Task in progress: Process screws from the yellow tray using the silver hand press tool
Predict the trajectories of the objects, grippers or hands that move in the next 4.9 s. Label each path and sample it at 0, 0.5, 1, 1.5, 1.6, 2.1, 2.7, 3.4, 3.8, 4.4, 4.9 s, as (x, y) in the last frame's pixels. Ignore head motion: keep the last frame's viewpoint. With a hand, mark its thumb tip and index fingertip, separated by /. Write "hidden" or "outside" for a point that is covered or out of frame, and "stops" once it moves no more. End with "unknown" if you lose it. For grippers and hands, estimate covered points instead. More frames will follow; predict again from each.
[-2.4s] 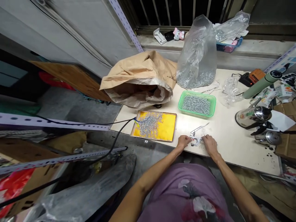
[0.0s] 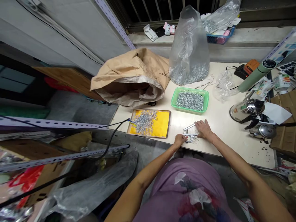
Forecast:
silver hand press tool: (190, 134) (190, 135) (191, 138) (192, 138) (192, 138) (193, 139) (193, 139) (196, 138) (192, 135) (188, 131) (186, 131)
left hand: (187, 139)/(185, 141) (187, 140)/(186, 142) (188, 144)/(187, 145) (189, 145)/(187, 146) (188, 145)/(187, 146) (189, 144)/(188, 147) (189, 145)/(188, 146) (193, 140)/(195, 134) (191, 134)/(192, 133) (191, 140)/(195, 135) (189, 147)/(192, 142)
right hand: (197, 135)/(193, 122) (197, 131)/(194, 124) (201, 127)/(197, 128) (202, 128)/(200, 129) (202, 128)/(200, 129) (205, 132)/(202, 133) (202, 136)/(201, 133) (197, 140)/(196, 131) (197, 133)/(194, 132) (197, 133)/(196, 127) (184, 132)/(183, 133)

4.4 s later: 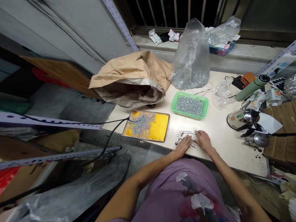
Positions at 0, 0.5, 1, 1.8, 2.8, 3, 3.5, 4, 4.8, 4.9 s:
left hand: (188, 144)/(192, 139) (186, 152)/(190, 147) (174, 148)/(176, 143) (152, 122)/(154, 122) (179, 137)/(179, 138) (179, 138)/(179, 139) (179, 140)/(178, 142) stops
right hand: (195, 138)/(194, 132) (182, 136)/(181, 137) (176, 133)/(173, 133) (193, 141)/(191, 139) (191, 142)/(190, 141) (191, 142)/(190, 141) (192, 142)/(190, 142) (193, 143)/(190, 142) (190, 140)/(191, 130) (190, 140)/(191, 131)

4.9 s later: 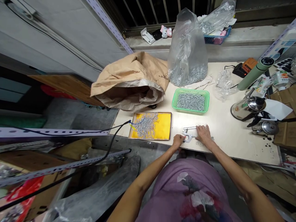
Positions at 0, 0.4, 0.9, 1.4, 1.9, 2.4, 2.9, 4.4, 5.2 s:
silver hand press tool: (189, 134) (194, 134) (195, 135) (189, 133) (189, 132) (185, 134) (188, 134) (188, 134) (188, 136)
left hand: (184, 137)/(184, 140) (193, 137)/(195, 129) (194, 135)/(194, 135) (196, 148)/(200, 140) (169, 134)/(170, 136) (154, 121)/(156, 121) (177, 133)/(178, 134) (183, 138)/(183, 140) (183, 138)/(183, 141)
right hand: (196, 136)/(195, 127) (196, 137)/(196, 129) (199, 135)/(198, 136) (201, 126)/(200, 126) (182, 135)/(181, 138) (190, 107)/(190, 102) (199, 141)/(196, 138) (197, 139)/(195, 125) (196, 139)/(196, 130)

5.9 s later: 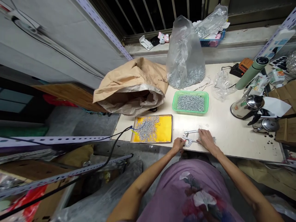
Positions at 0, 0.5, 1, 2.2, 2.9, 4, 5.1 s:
silver hand press tool: (189, 137) (190, 137) (190, 138) (190, 138) (198, 136) (188, 137) (188, 136)
left hand: (184, 142)/(184, 143) (184, 142)/(185, 143) (184, 142)/(185, 144) (187, 142)/(186, 140) (198, 137)/(196, 136) (196, 156)/(199, 147) unknown
right hand: (198, 138)/(197, 129) (203, 131)/(199, 131) (204, 133)/(200, 133) (198, 143)/(197, 134) (201, 134)/(199, 136) (185, 139)/(184, 139) (196, 135)/(196, 135)

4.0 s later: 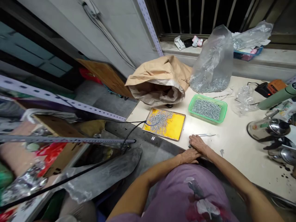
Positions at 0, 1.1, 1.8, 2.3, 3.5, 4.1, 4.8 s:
silver hand press tool: (196, 141) (197, 142) (197, 141) (196, 141) (196, 141) (202, 141) (202, 141)
right hand: (192, 142)/(190, 142) (204, 142)/(203, 142) (202, 148)/(202, 148) (204, 147)/(202, 148) (202, 146)/(204, 134) (204, 142)/(204, 138) (206, 140)/(204, 140)

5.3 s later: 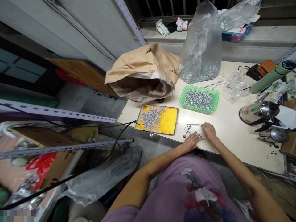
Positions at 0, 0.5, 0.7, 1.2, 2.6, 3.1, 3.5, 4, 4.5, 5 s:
silver hand press tool: (191, 130) (189, 130) (189, 128) (190, 129) (190, 130) (190, 131) (190, 130) (190, 130) (196, 132) (197, 131)
left hand: (196, 147)/(201, 138) (197, 148)/(200, 140) (193, 142)/(196, 139) (165, 121)/(167, 121) (185, 133)/(185, 134) (186, 134)/(185, 135) (186, 134)/(185, 135) (186, 133)/(185, 135) (194, 135)/(197, 129) (195, 132)/(197, 133)
right hand: (205, 127)/(203, 125) (185, 133)/(185, 135) (183, 124)/(183, 126) (194, 129)/(193, 128) (199, 137)/(197, 136) (199, 136)/(197, 136) (200, 137)/(197, 136) (196, 134)/(199, 122) (198, 134)/(198, 129) (202, 133)/(198, 132)

